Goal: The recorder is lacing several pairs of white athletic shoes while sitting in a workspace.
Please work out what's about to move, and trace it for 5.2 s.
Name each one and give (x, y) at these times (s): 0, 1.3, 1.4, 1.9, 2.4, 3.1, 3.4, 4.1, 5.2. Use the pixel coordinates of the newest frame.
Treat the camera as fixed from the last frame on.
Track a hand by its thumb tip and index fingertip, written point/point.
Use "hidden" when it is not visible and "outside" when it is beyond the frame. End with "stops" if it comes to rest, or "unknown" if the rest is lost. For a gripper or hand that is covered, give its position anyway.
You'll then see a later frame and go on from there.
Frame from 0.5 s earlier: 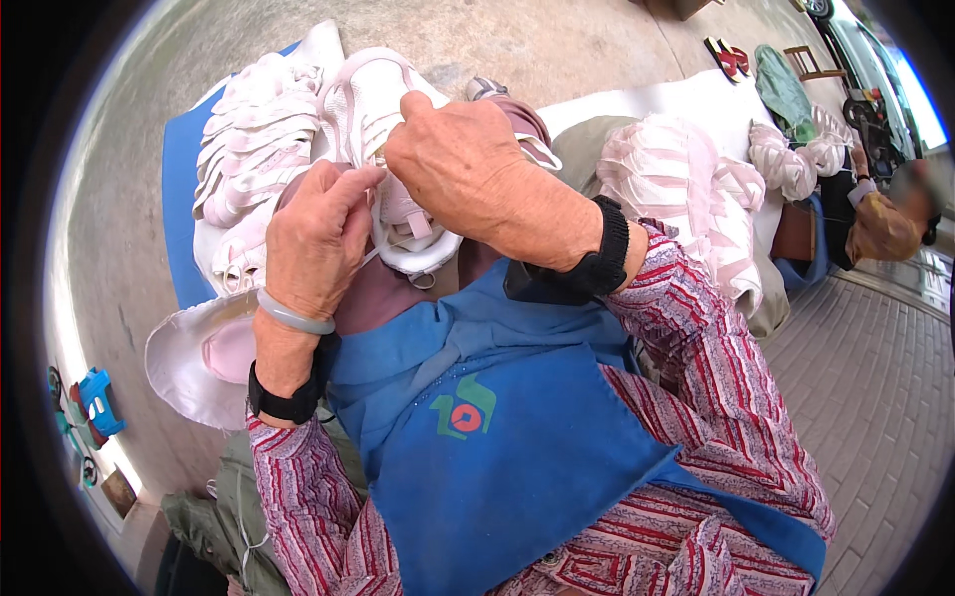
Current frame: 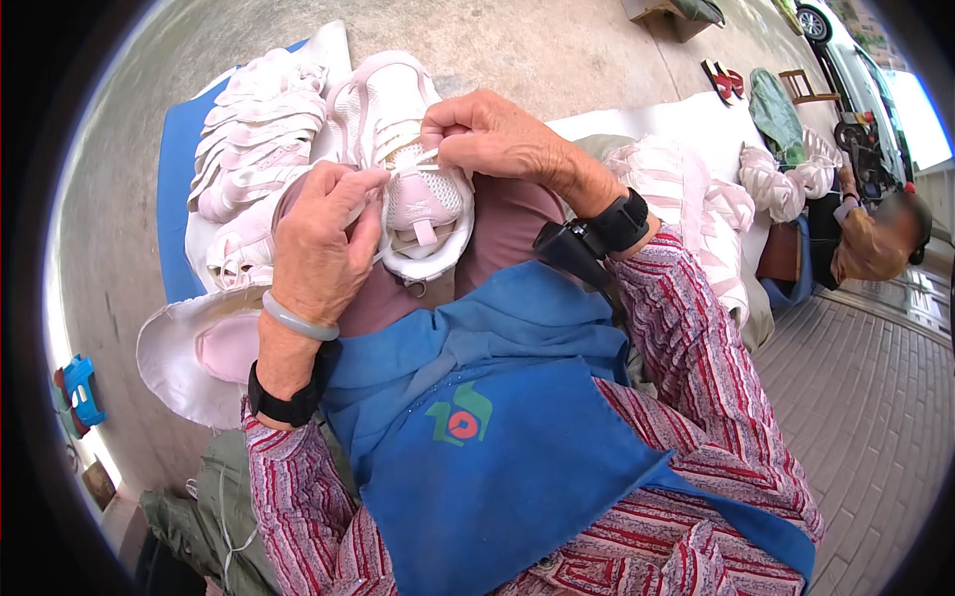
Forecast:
white flat shoelace: (409, 162) (413, 158) (410, 161) (419, 162) (406, 159) (408, 158) (405, 160) (403, 154) (398, 145)
left hand: (374, 200)/(386, 172) (377, 183)/(381, 170) (378, 188)/(378, 177) (397, 189)/(390, 191) (375, 169)/(383, 154) (365, 189)/(362, 175) (289, 185)/(288, 173) (181, 221)/(170, 207) (367, 224)/(393, 225)
right hand: (445, 152)/(443, 152) (441, 139)/(442, 127) (440, 137)/(441, 127) (451, 143)/(447, 136) (430, 158)/(420, 144) (439, 133)/(430, 131) (444, 135)/(444, 137) (450, 139)/(451, 118) (464, 159)/(462, 145)

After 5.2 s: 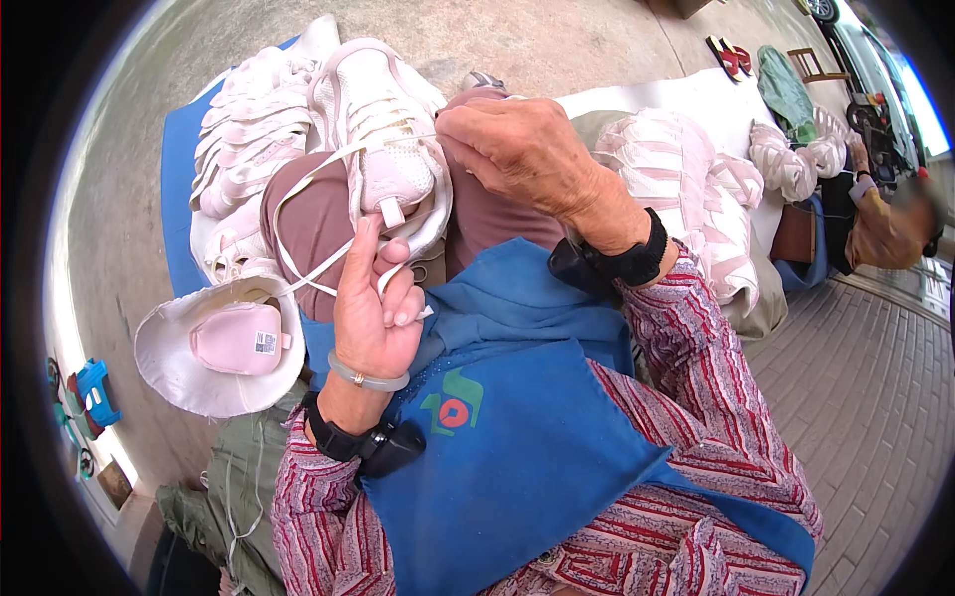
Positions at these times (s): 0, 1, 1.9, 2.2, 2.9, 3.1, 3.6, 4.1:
white flat shoelace: (382, 140) (393, 159) (376, 165) (363, 177) (394, 160) (398, 156) stops
left hand: (357, 222)/(384, 220) (390, 200)/(417, 199) (372, 197)/(413, 193) (368, 209)/(417, 206) (347, 173)/(342, 158) (340, 178)/(341, 182) (301, 192)/(297, 200) (279, 210)/(275, 194)
right hand: (450, 149)/(448, 135) (486, 172)/(481, 162) (422, 188)/(415, 157) (395, 221)/(379, 185) (455, 163)/(445, 142) (462, 154)/(458, 138) (461, 159)/(455, 146) (503, 132)/(491, 118)

